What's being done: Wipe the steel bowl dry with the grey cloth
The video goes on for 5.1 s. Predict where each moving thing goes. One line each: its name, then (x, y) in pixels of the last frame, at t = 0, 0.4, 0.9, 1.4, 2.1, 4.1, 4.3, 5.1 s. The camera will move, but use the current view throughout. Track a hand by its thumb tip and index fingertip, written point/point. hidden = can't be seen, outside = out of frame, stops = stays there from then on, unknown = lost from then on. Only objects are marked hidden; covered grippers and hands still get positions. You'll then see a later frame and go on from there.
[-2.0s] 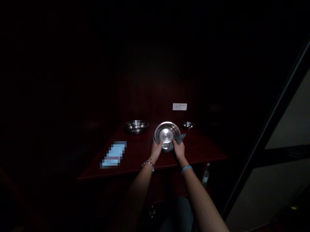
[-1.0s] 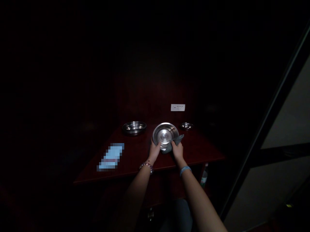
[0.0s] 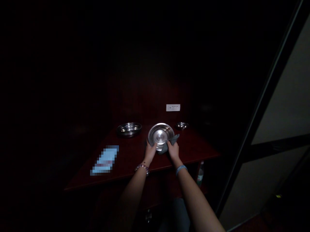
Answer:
left hand: (157, 142)/(152, 135) (157, 142)/(152, 135) (157, 142)/(152, 136) (157, 142)/(152, 136) (157, 142)/(152, 136) (146, 139)/(147, 140) (150, 141)/(151, 141) (154, 140)/(154, 140)

